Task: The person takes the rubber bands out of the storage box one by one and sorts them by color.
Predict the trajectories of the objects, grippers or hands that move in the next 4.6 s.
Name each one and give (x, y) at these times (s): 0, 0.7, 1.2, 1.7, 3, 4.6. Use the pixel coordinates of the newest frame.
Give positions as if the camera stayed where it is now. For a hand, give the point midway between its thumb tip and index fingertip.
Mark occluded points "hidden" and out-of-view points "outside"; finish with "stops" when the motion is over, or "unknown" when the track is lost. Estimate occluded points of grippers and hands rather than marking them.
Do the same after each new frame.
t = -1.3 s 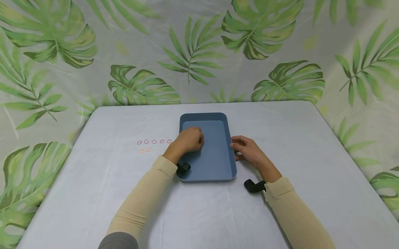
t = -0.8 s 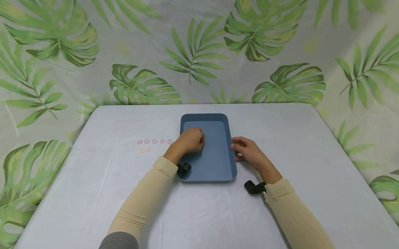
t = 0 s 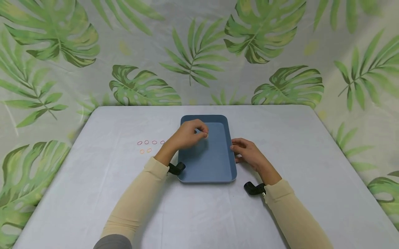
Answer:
small orange rubber band: (206, 137) (181, 134) (166, 131) (154, 138) (157, 147) hidden
left hand: (210, 134) (184, 131) (170, 128) (158, 134) (160, 145) (189, 129)

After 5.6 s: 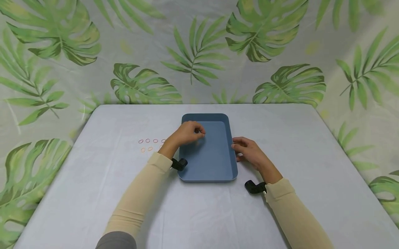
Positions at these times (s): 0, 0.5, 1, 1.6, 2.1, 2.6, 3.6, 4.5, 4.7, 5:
small orange rubber band: (198, 143) hidden hidden hidden (208, 128) (201, 134) (169, 139) (171, 146) stops
left hand: (207, 134) (198, 139) (198, 140) (205, 140) (212, 129) (203, 134) (172, 138) (174, 145) stops

